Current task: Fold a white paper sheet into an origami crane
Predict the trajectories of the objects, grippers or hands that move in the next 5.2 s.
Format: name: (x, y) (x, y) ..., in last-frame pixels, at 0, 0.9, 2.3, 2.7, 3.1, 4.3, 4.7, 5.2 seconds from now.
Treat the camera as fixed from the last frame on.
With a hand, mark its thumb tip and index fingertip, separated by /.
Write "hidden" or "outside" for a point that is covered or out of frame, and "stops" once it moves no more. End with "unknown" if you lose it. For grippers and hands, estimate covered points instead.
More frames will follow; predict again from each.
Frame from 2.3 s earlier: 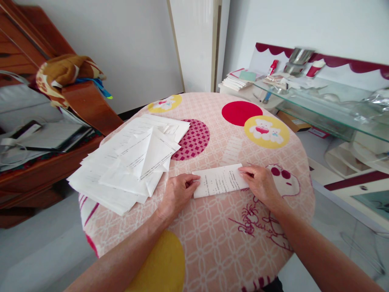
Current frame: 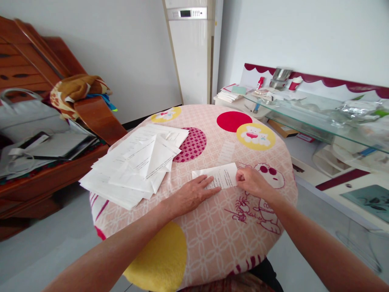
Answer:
white printed paper sheet: (216, 178) (214, 179) (220, 187) (215, 190) (221, 192) (218, 182) stops
left hand: (206, 193)/(219, 189) (178, 201)/(190, 201) (195, 199)/(207, 194) (195, 205)/(207, 199) (201, 207)/(215, 201) (200, 183)/(200, 168) (200, 184)/(203, 179) (200, 183)/(201, 178)
right hand: (242, 183)/(239, 185) (232, 181)/(229, 181) (238, 168)/(235, 161) (234, 191)/(222, 186) (239, 203)/(229, 201) (243, 185)/(235, 176) stops

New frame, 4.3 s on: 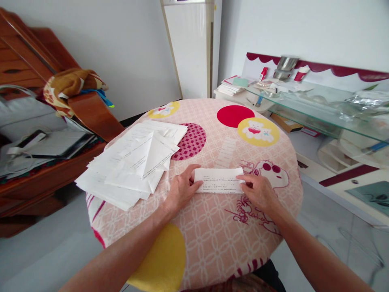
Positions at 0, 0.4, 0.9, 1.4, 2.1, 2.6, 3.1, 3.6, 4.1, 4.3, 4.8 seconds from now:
left hand: (199, 182)/(199, 166) (199, 182)/(202, 177) (200, 182)/(201, 176) (200, 181)/(201, 175) (200, 181)/(202, 176) (202, 184)/(214, 180) (207, 191)/(222, 190) (205, 192)/(223, 193) (205, 193)/(220, 194) (206, 193)/(220, 195) (181, 203)/(195, 198)
right hand: (244, 184)/(236, 174) (244, 184)/(238, 176) (244, 184)/(238, 176) (244, 184)/(238, 175) (244, 184)/(237, 175) (244, 183)/(238, 175) (247, 180)/(240, 175) (229, 191)/(224, 191) (255, 191)/(252, 194) (247, 188)/(241, 187) (237, 192)/(231, 196)

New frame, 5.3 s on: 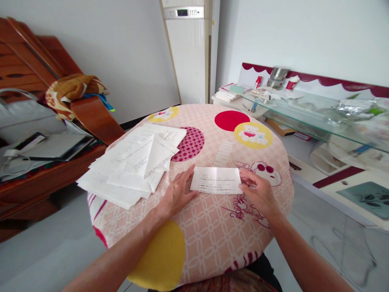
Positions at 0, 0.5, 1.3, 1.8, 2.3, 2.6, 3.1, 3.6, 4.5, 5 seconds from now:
white printed paper sheet: (216, 180) (221, 167) (208, 171) (210, 173) (209, 174) (209, 174) (207, 174) (206, 174) (206, 174) (206, 178)
left hand: (197, 190)/(194, 165) (197, 172)/(197, 171) (193, 164)/(193, 159) (197, 170)/(197, 167) (199, 171)/(201, 167) (198, 171)/(200, 167) (199, 172)/(199, 164) (200, 171)/(201, 164) (200, 167)/(202, 167) (200, 170)/(202, 172)
right hand: (241, 184)/(239, 169) (241, 162)/(243, 159) (221, 165)/(219, 159) (223, 166)/(221, 162) (222, 171)/(218, 168) (224, 172)/(219, 164) (219, 172)/(215, 167) (213, 170)/(208, 165) (215, 165)/(212, 168) (215, 169)/(211, 171)

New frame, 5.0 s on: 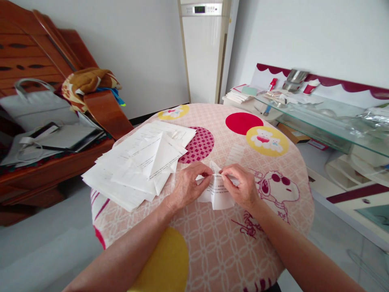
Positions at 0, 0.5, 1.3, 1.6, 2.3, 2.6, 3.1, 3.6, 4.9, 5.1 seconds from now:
white printed paper sheet: (216, 185) (218, 192) (217, 196) (212, 194) (217, 193) (215, 197) (216, 188) stops
left hand: (210, 176)/(212, 178) (214, 179)/(215, 181) (216, 179)/(216, 181) (218, 178)/(217, 180) (217, 175)/(217, 178) (218, 174)/(215, 177) (212, 173)/(214, 169) (213, 190)/(221, 187) (212, 215)/(220, 188) (213, 196)/(218, 179)
right hand: (226, 176)/(222, 179) (226, 179)/(221, 180) (224, 181)/(222, 183) (222, 182)/(220, 181) (221, 180)/(219, 183) (219, 180)/(219, 182) (227, 177)/(223, 173) (228, 182)/(226, 187) (227, 200)/(222, 201) (226, 200)/(222, 201)

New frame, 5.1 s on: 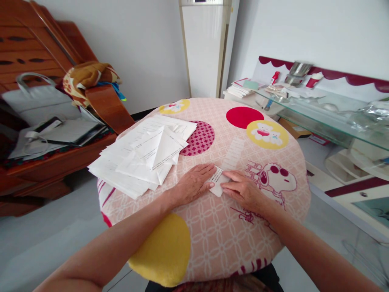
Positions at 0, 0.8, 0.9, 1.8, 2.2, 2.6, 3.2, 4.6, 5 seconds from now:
left hand: (214, 186)/(218, 171) (206, 178)/(213, 164) (208, 175)/(214, 163) (213, 167)/(219, 168) (212, 180)/(218, 179) (215, 187)/(218, 185) (214, 181)/(214, 185) stops
right hand: (226, 189)/(222, 191) (225, 176)/(221, 168) (227, 176)/(225, 169) (229, 179)/(223, 175) (227, 181)/(220, 183) (228, 186)/(221, 186) (226, 191)/(221, 183) (227, 179)/(225, 184) (226, 181)/(225, 185)

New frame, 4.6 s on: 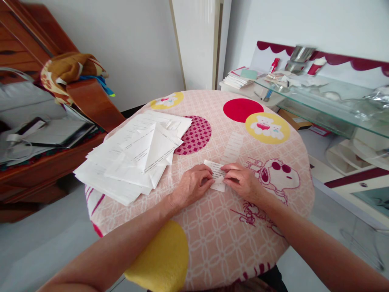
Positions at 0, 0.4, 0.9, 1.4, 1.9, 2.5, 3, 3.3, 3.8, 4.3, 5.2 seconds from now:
left hand: (212, 180)/(211, 184) (212, 179)/(210, 183) (212, 176)/(210, 181) (212, 177)/(208, 181) (211, 177)/(208, 181) (210, 178)/(208, 181) (199, 184)/(201, 184) (201, 180)/(201, 184) (201, 180)/(200, 184) (198, 180)/(197, 183) (203, 183)/(213, 184)

